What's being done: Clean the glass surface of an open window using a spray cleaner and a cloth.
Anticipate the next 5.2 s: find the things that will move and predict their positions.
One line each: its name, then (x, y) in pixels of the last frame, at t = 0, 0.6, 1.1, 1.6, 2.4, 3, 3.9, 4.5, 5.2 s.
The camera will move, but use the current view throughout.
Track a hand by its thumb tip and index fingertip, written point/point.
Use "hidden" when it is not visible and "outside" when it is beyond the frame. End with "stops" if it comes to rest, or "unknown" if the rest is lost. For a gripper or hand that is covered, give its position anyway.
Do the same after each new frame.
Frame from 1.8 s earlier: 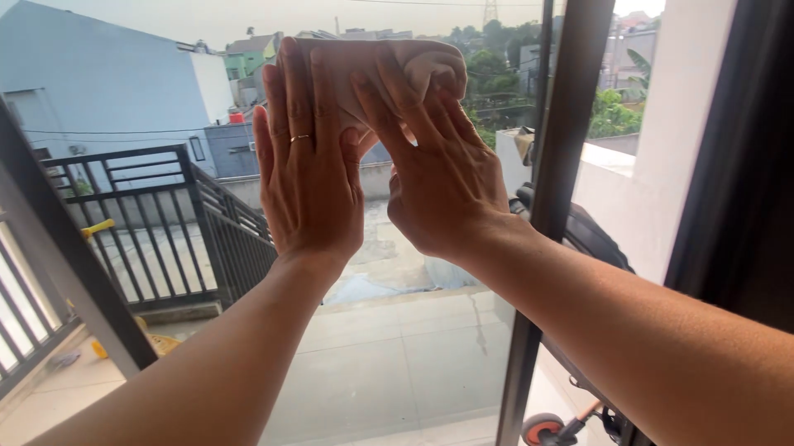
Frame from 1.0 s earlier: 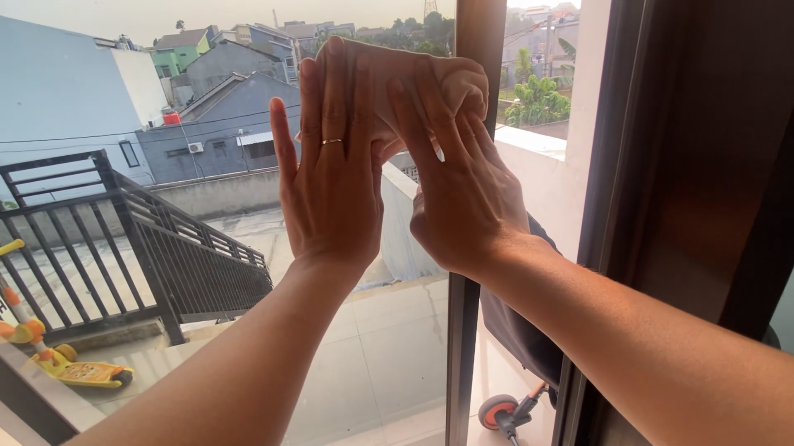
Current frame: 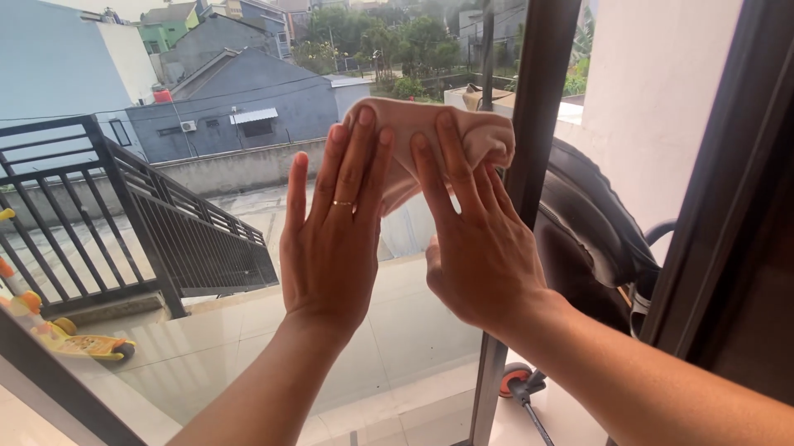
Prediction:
pale pink cloth: (422, 146) (401, 229) (407, 266) (402, 306) (408, 282) (390, 212) (330, 98) (257, 88) (156, 112)
left hand: (354, 201)/(383, 129) (338, 282)/(360, 223) (346, 309)/(372, 260) (338, 354)/(372, 304) (343, 321)/(371, 262) (306, 256)/(335, 184) (242, 151)/(257, 66) (169, 149)/(169, 64) (79, 192)/(47, 89)
right hand: (443, 238)/(420, 136) (426, 295)/(396, 222) (425, 322)/(404, 264) (426, 364)/(402, 306) (410, 339)/(403, 276) (398, 280)/(373, 196) (353, 175)/(317, 71) (285, 171)/(225, 69) (204, 186)/(91, 92)

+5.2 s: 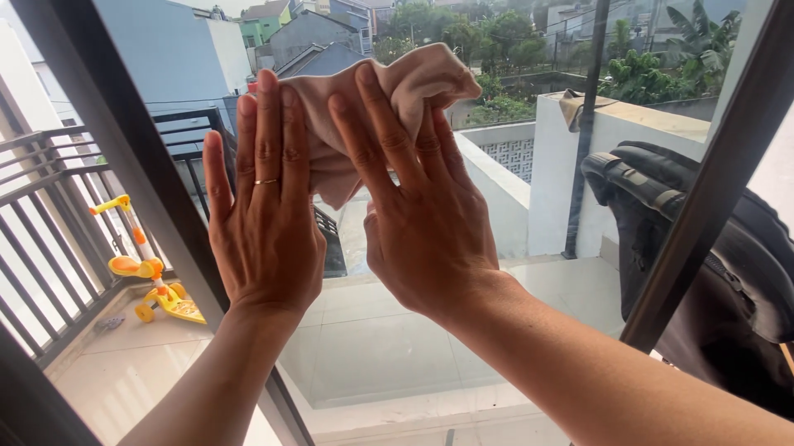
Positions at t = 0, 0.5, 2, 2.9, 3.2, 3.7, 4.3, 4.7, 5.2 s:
pale pink cloth: (366, 118) (306, 159) (301, 324) (289, 362) (288, 366) (326, 321) (374, 261) (427, 180) (534, 120)
left hand: (279, 188)/(285, 95) (241, 230)/(232, 149) (261, 366)/(245, 318) (262, 402)/(239, 361) (266, 407)/(239, 367) (281, 358)/(253, 314) (332, 319)/(295, 267) (397, 242)/(360, 166) (430, 190)/(473, 92)
right hand: (391, 190)/(343, 99) (346, 215)/(272, 154) (353, 368)/(291, 338) (352, 401)/(284, 374) (351, 398)/(285, 373) (380, 365)/(320, 318) (403, 311)/(368, 241) (430, 246)/(417, 153) (537, 190)/(530, 80)

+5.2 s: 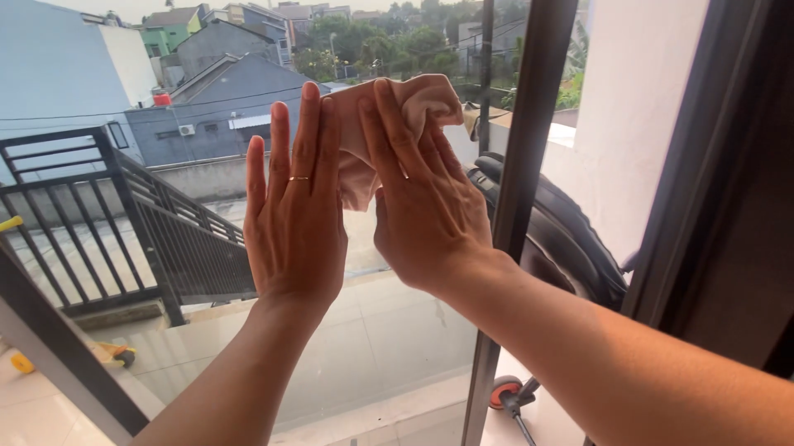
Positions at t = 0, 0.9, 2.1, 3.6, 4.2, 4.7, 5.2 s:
pale pink cloth: (382, 128) (461, 161) (395, 213) (582, 356) (790, 370) outside outside
left hand: (305, 192)/(327, 104) (380, 199)/(437, 135) (324, 254)/(366, 189) (405, 423)/(547, 323) (642, 417)/outside outside outside
right hand: (394, 188)/(367, 95) (450, 230)/(472, 134) (416, 301)/(379, 190) outside/(574, 311) outside outside outside

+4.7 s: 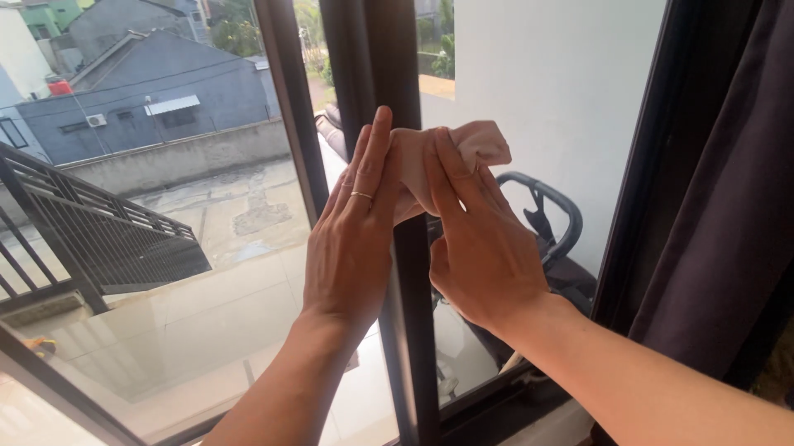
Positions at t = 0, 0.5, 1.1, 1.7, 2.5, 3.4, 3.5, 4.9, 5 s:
pale pink cloth: (434, 164) (556, 118) (535, 68) (523, 61) (528, 42) (487, 60) (481, 57) (605, 47) (609, 50)
left hand: (382, 201)/(404, 128) (488, 164)/(545, 82) (472, 110)/(528, 36) (486, 97)/(499, 39) (513, 73)/(496, 16) (468, 101)/(452, 48) (465, 103)/(441, 50) (572, 75)/(581, 25) (574, 81)/(597, 33)
right hand: (453, 244)/(430, 143) (562, 196)/(542, 105) (541, 136)/(532, 54) (522, 124)/(527, 45) (511, 90)/(526, 28) (486, 115)/(489, 47) (480, 111)/(483, 46) (579, 86)/(604, 28) (583, 90)/(608, 33)

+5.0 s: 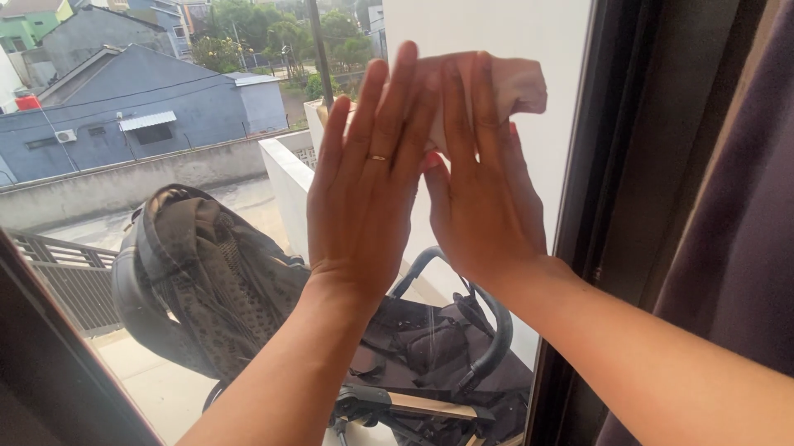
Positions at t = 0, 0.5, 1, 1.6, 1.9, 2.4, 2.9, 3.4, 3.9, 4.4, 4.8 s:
pale pink cloth: (462, 99) (468, 162) (461, 191) (441, 277) (433, 296) (413, 324) (373, 270) (311, 180) (259, 100) (174, 45) (168, 44)
left hand: (417, 145)/(426, 70) (421, 214)/(434, 152) (417, 242)/(423, 189) (383, 330)/(405, 285) (379, 349)/(397, 307) (348, 386)/(380, 338) (302, 340)/(327, 281) (222, 260)/(253, 185) (164, 183)/(178, 93) (80, 151)/(51, 20) (78, 143)/(41, 22)
right hand: (437, 159)/(454, 71) (435, 219)/(450, 138) (431, 236)/(442, 169) (413, 317)/(426, 257) (408, 337)/(420, 278) (402, 367)/(404, 310) (364, 322)/(355, 254) (311, 249)/(285, 160) (262, 174)/(223, 72) (173, 124)/(85, 16) (172, 125)/(72, 21)

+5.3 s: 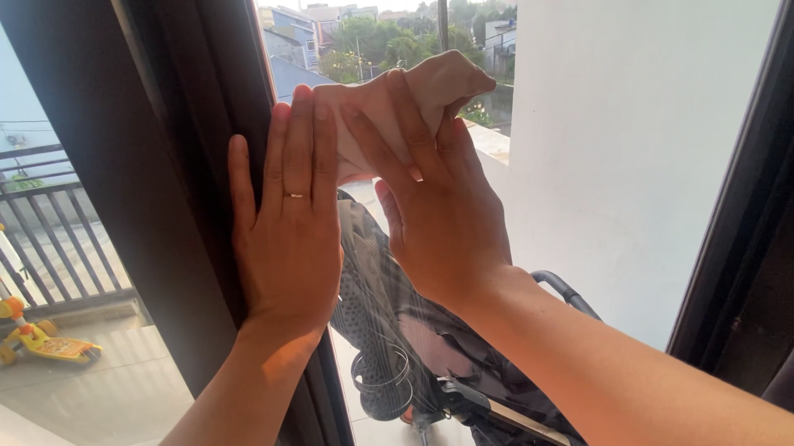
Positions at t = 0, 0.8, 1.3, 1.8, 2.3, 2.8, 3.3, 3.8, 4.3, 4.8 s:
pale pink cloth: (391, 118) (447, 236) (470, 311) (483, 319) (510, 224) (526, 233) (525, 242) (530, 289) (527, 343) (524, 371)
left hand: (315, 185)/(323, 107) (366, 298)/(382, 229) (396, 351)/(420, 301) (409, 356)/(434, 303) (412, 270)/(454, 198) (429, 273)/(474, 205) (435, 268)/(466, 223) (431, 313)/(475, 272) (436, 358)/(491, 326) (465, 388)/(500, 356)
right hand: (387, 187)/(351, 111) (445, 302)/(413, 239) (467, 359)/(444, 314) (476, 367)/(467, 310) (493, 273)/(499, 203) (500, 277)/(518, 203) (492, 285)/(521, 216) (499, 329)/(526, 264) (495, 381)/(544, 319) (509, 359)/(573, 339)

